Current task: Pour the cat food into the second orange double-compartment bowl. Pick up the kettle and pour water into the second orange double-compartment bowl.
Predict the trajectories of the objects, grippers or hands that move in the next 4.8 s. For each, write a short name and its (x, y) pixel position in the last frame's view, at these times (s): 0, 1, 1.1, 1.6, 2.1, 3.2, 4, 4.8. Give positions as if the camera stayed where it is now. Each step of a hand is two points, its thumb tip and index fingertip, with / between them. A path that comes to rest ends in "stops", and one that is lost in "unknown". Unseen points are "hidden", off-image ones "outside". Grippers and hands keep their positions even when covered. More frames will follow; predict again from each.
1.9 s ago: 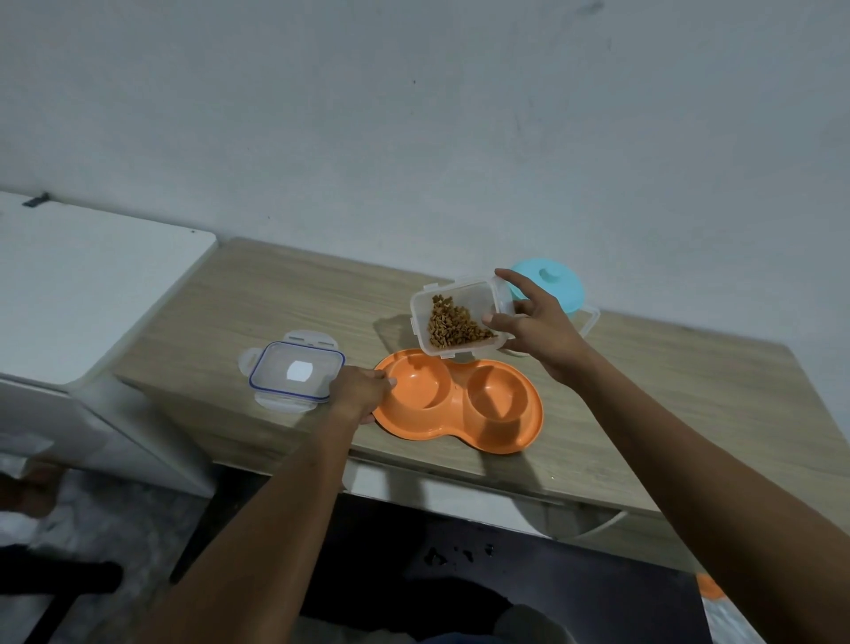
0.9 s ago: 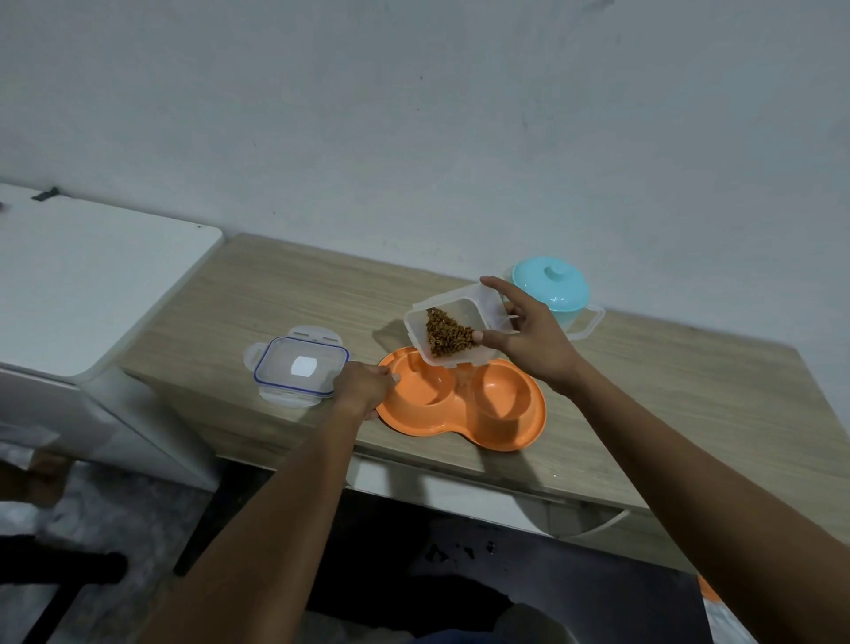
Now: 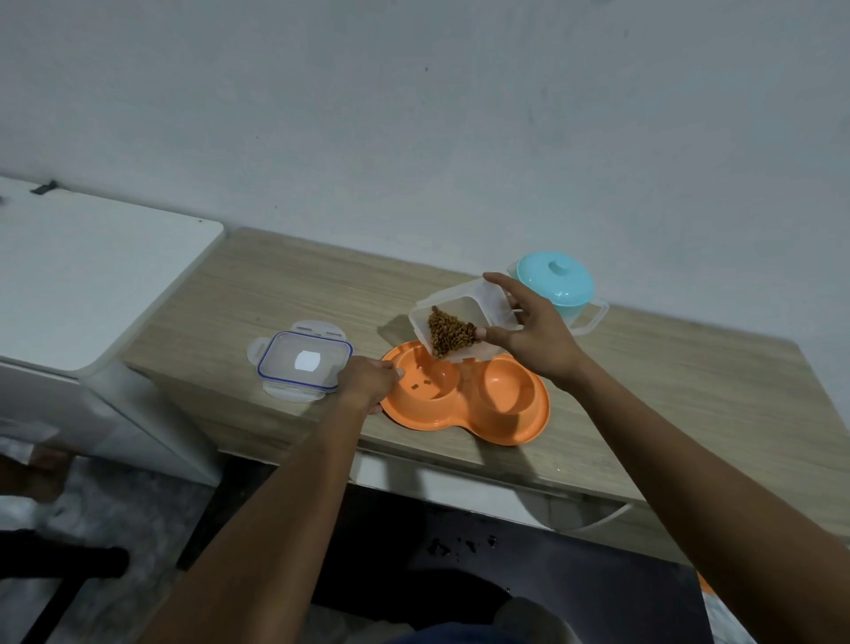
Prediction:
clear plastic food container: (464, 320) (465, 319) (465, 319) (469, 320) (469, 321) (466, 327) (448, 309) (432, 309)
right hand: (477, 332)/(484, 276) (478, 329)/(487, 275) (477, 328)/(487, 274) (481, 330)/(490, 276) (482, 330)/(492, 277) (480, 340)/(488, 285) (476, 311)/(485, 303) (482, 318)/(491, 304)

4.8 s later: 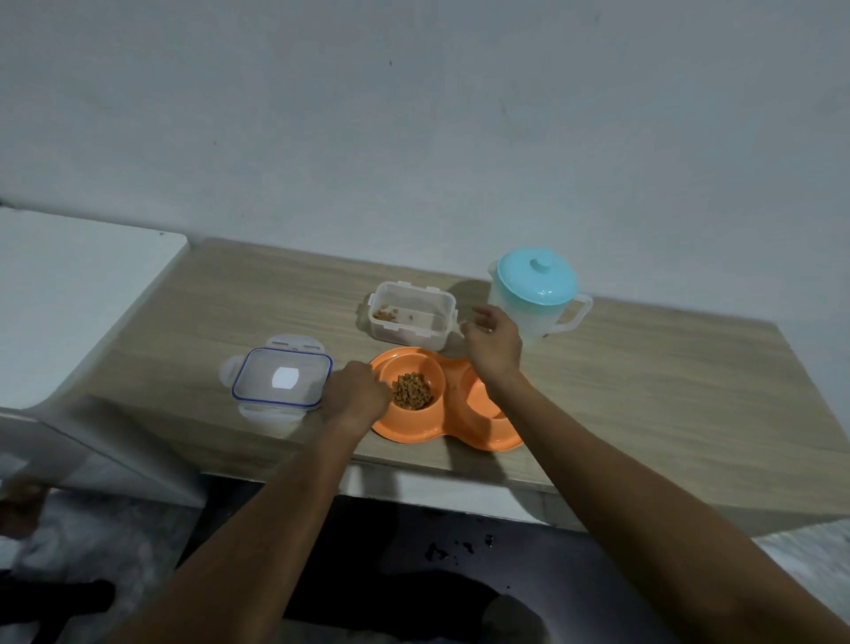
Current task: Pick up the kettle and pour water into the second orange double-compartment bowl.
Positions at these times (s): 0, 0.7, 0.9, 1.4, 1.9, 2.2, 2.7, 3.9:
clear pitcher with turquoise lid: (533, 293) (534, 298) (537, 301) (572, 345) (576, 370) (581, 371) (583, 368) (584, 362)
left hand: (388, 381)/(376, 380) (442, 419)/(416, 362) (442, 416)/(415, 361) (447, 420)/(416, 361) (448, 422)/(418, 370) stops
right hand: (466, 322)/(474, 306) (565, 273)/(560, 303) (561, 285)/(560, 304) (595, 301)/(603, 342) (569, 329)/(625, 351) (566, 332)/(623, 352) (567, 329)/(622, 350) (572, 324)/(620, 344)

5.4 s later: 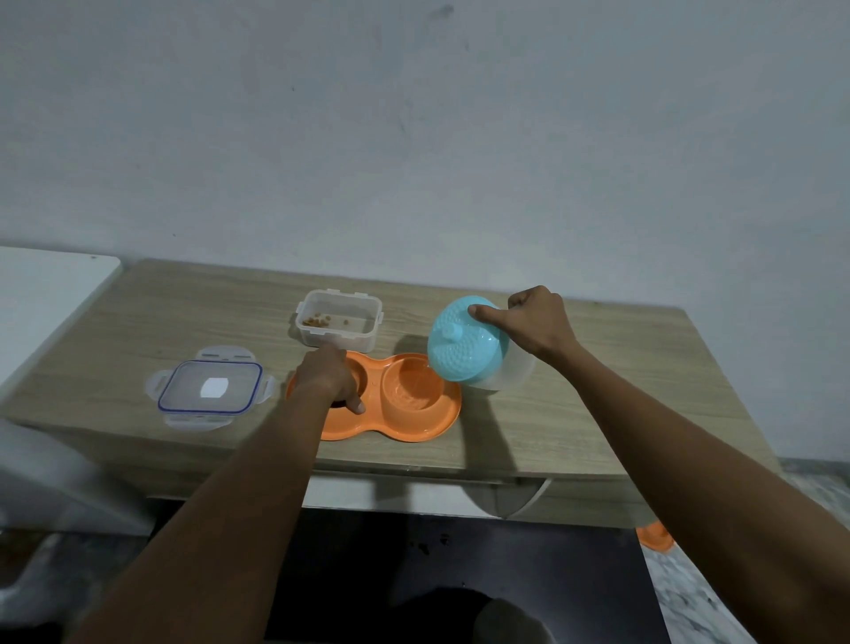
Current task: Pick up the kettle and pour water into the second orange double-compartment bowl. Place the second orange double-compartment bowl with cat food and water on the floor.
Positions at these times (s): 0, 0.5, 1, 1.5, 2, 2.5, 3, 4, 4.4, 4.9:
orange double pet bowl: (375, 396) (375, 396) (375, 396) (375, 396) (376, 397) (422, 394) (691, 415) outside outside (725, 532)
clear pitcher with turquoise lid: (478, 343) (464, 319) (433, 292) stops
left hand: (365, 414)/(341, 372) (368, 413)/(338, 355) (363, 411)/(336, 353) (369, 387)/(333, 350) (308, 378)/(297, 373) (363, 371)/(335, 354) (656, 396)/(589, 359) outside outside/(835, 470) (718, 523)/(700, 510)
right hand: (472, 308)/(518, 327) (473, 280)/(515, 300) (458, 260)/(460, 293) (448, 349)/(462, 362) (439, 399)/(442, 404) (494, 398)/(503, 397) (841, 445)/(819, 435) outside outside (774, 538)/(772, 531)

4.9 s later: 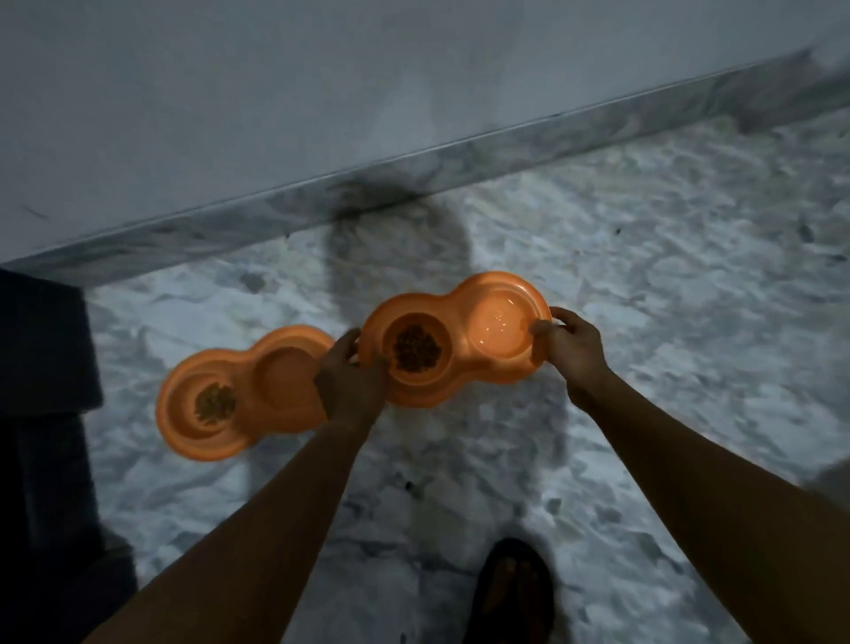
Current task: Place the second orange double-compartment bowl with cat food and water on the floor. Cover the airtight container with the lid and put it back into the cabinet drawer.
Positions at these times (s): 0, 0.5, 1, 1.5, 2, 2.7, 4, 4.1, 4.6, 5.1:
orange double pet bowl: (456, 339) (451, 334) (438, 361) stops
left hand: (390, 351)/(364, 328) (395, 353)/(396, 334) unknown
right hand: (533, 331)/(531, 318) (515, 325)/(517, 314) (367, 451)/(479, 271) unknown

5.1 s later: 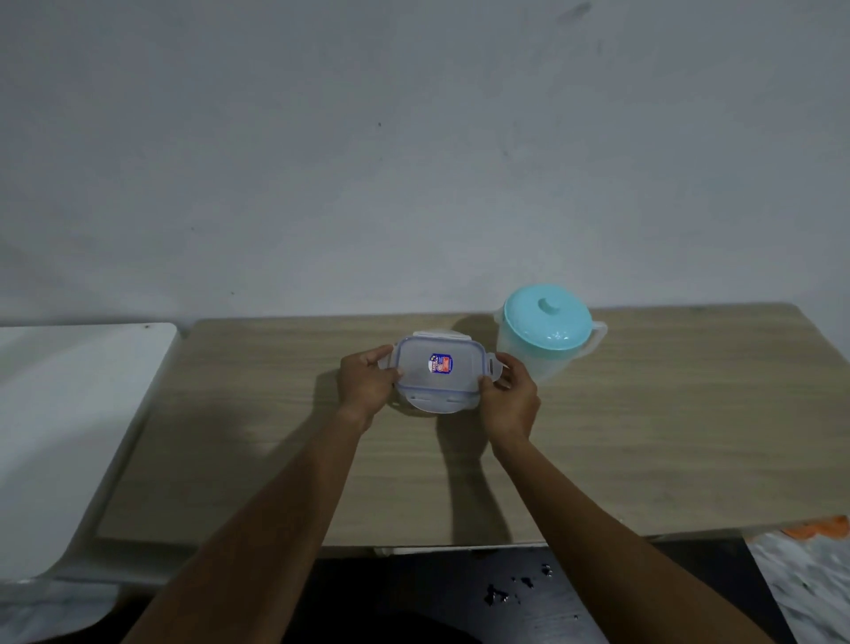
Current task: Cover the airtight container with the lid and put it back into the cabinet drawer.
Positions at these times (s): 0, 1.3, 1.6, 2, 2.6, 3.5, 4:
clear plastic food container: (441, 386) (441, 386) (430, 401) (429, 402) (436, 407) (438, 608) outside
clear lid with blue seal: (441, 368) (432, 391) (431, 391) (430, 391) (436, 394) (436, 610) outside
left hand: (402, 373)/(386, 351) (408, 401)/(383, 355) (408, 440)/(401, 354) (403, 431)/(401, 350) (425, 441)/(409, 412) outside/(391, 623) outside
right hand: (484, 378)/(497, 357) (451, 409)/(469, 364) (450, 439)/(447, 352) (440, 436)/(442, 355) (454, 433)/(461, 402) outside/(477, 601) outside

